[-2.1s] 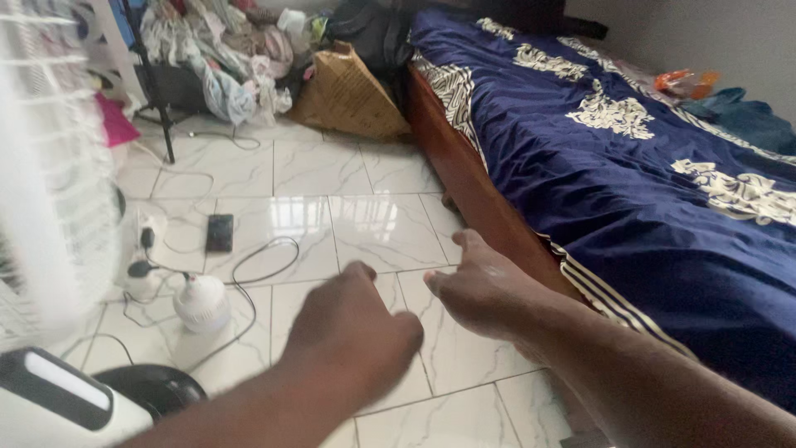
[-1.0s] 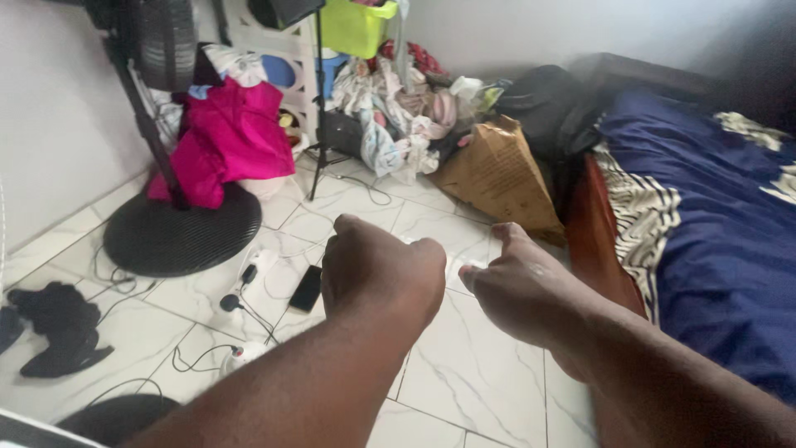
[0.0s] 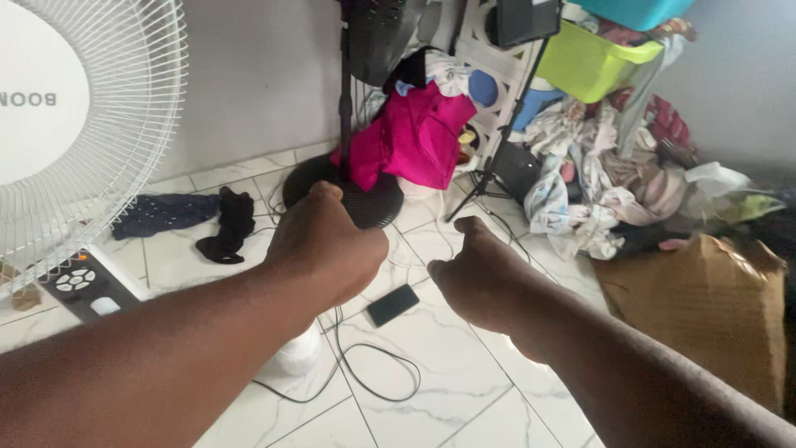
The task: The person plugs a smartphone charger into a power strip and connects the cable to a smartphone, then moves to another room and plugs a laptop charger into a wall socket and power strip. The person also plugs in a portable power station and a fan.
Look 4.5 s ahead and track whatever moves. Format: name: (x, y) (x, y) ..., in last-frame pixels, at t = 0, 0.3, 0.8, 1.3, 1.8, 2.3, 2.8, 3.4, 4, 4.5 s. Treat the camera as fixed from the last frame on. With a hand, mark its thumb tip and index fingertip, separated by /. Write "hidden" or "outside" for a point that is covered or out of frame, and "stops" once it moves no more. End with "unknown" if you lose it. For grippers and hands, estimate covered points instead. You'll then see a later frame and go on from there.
left hand: (367, 243)/(330, 192) (357, 217)/(317, 180) (367, 185)/(325, 162) (340, 183)/(286, 176) (283, 254)/(248, 259) (249, 290)/(230, 294) (203, 296)/(170, 313) (141, 278)/(75, 287) (147, 273)/(79, 278) (129, 270)/(60, 275)
right hand: (433, 267)/(460, 227) (424, 218)/(440, 186) (408, 176)/(415, 153) (370, 161)/(368, 143) (301, 208)/(294, 191) (277, 255)/(268, 236) (248, 281)/(238, 260) (181, 276)/(170, 250) (190, 270)/(181, 246) (215, 252)/(214, 230)

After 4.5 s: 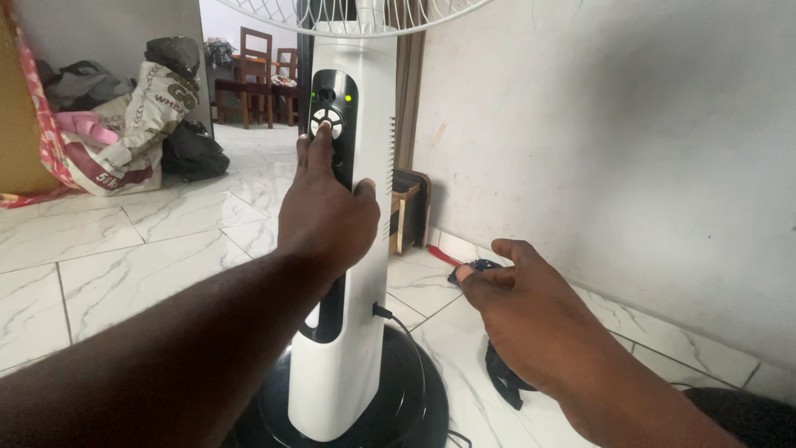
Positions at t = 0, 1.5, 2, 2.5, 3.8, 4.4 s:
left hand: (361, 189)/(314, 127) (485, 302)/(416, 200) outside outside outside (514, 442)/(511, 427)
right hand: (465, 271)/(506, 263) (567, 366)/(586, 333) outside outside outside (532, 432)/(533, 443)

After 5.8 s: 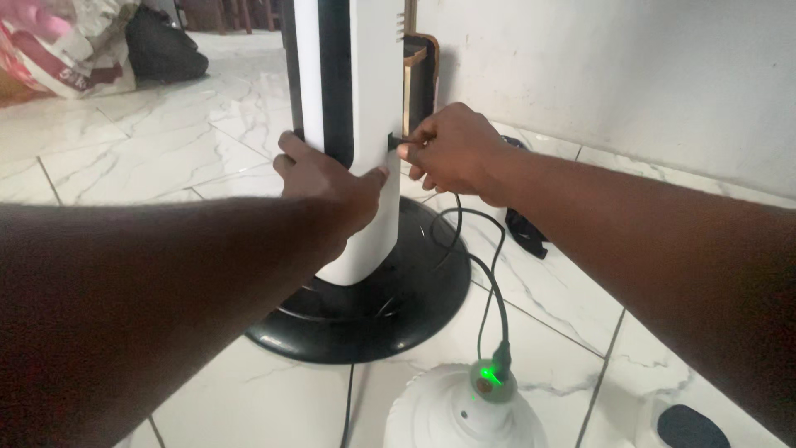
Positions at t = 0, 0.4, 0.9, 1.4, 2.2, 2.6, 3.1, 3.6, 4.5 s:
black power cord with three-pin plug: (692, 428) (687, 423) outside outside outside (724, 443) (706, 433) outside (683, 369)
left hand: (382, 173)/(292, 148) (380, 182)/(293, 145) (363, 205)/(289, 161) (586, 139)/(556, 116) outside/(672, 419) outside/(694, 432) (692, 445)/(673, 432) outside/(684, 440) (707, 378)/(704, 335)
right hand: (403, 150)/(413, 155) (414, 156)/(426, 169) (488, 150)/(485, 165) (698, 265)/(678, 266) (775, 419)/(766, 421) outside outside outside outside

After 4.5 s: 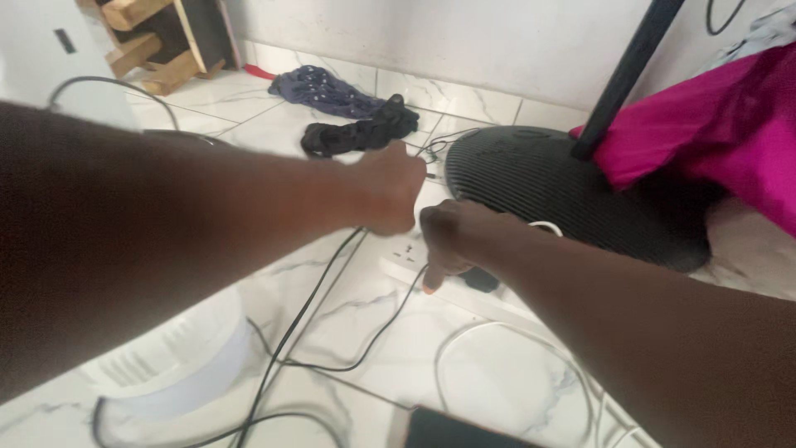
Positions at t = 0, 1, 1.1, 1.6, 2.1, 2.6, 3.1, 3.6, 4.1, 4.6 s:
black power cord with three-pin plug: (379, 214) (345, 239) stops
white rechargeable light bulb: (174, 352) (174, 352) (174, 352) (174, 352) (174, 352) (174, 352) (75, 313) (104, 305) (105, 261) (141, 261)
left hand: (399, 217)/(400, 188) (352, 202)/(330, 191) (354, 177)/(334, 167) (263, 99)/(254, 100) (132, 22)/(146, 41) (24, 103)/(62, 133) (138, 208)/(144, 223) (213, 241)/(205, 237) (219, 212)/(205, 209) (233, 225)/(223, 204)
right hand: (429, 290)/(452, 257) (379, 242)/(379, 220) (381, 226)/(382, 213) (257, 147)/(268, 161) (173, 104)/(186, 161) (60, 159)/(120, 202) (79, 186)/(141, 205) (139, 152)/(181, 179) (167, 85)/(206, 156) (177, 157)/(235, 182)

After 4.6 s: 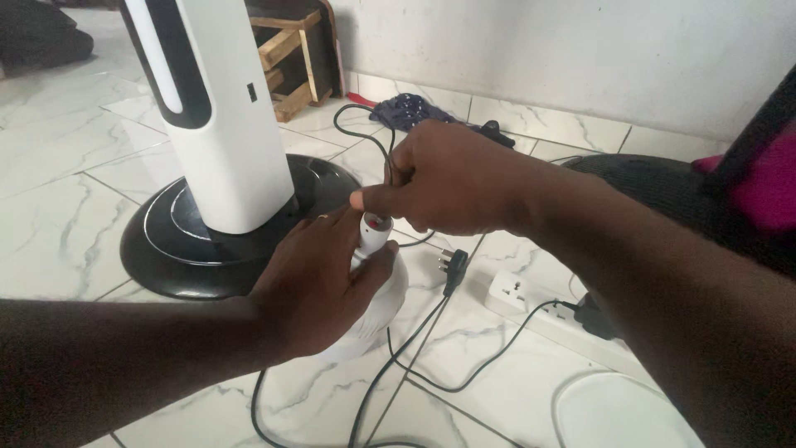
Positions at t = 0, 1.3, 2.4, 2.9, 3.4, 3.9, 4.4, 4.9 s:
black charger adapter with cable: (595, 317) (605, 315) (605, 315) (610, 314) (620, 324) (607, 326) (489, 431) (529, 394)
white rechargeable light bulb: (358, 292) (356, 266) stops
left hand: (386, 256)/(375, 235) (355, 211)/(357, 209) (594, 330)/(596, 281) (601, 338)/(597, 305) (597, 335)/(602, 312) (589, 341)/(582, 311) (475, 431)/(478, 378) (603, 371)/(591, 344)
right hand: (361, 200)/(394, 220) (440, 207)/(440, 209) (594, 249)/(586, 255) (637, 349)/(599, 292) (640, 372)/(634, 330) (646, 370)/(630, 329) (622, 335)/(618, 292) (715, 278)/(695, 254)

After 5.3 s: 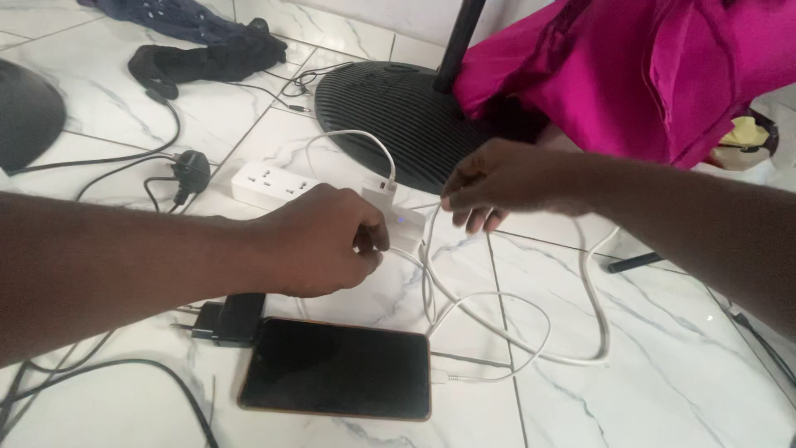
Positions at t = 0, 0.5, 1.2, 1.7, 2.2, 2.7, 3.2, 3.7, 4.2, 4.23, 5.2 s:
black smartphone: (337, 368) (337, 368) (351, 309) (349, 202) (344, 138) (317, 65) (326, 39) outside outside outside outside
white phone charging cable: (466, 299) (466, 299) (466, 299) (453, 303) (434, 276) (407, 248) (421, 205) (403, 178) (386, 152) (388, 149) (395, 164)
left hand: (371, 265)/(369, 255) (346, 410)/(364, 305) (303, 342)/(353, 283) (311, 185)/(292, 88) outside/(369, 101) outside/(361, 18) outside outside outside outside outside
right hand: (446, 201)/(448, 208) (421, 254)/(434, 261) (408, 279)/(395, 292) (407, 207)/(390, 221) (412, 163)/(376, 181) (462, 125)/(449, 157) (414, 67)/(361, 95) outside/(376, 14) (360, 37)/(338, 68) (357, 36)/(336, 69) (343, 65)/(337, 130)

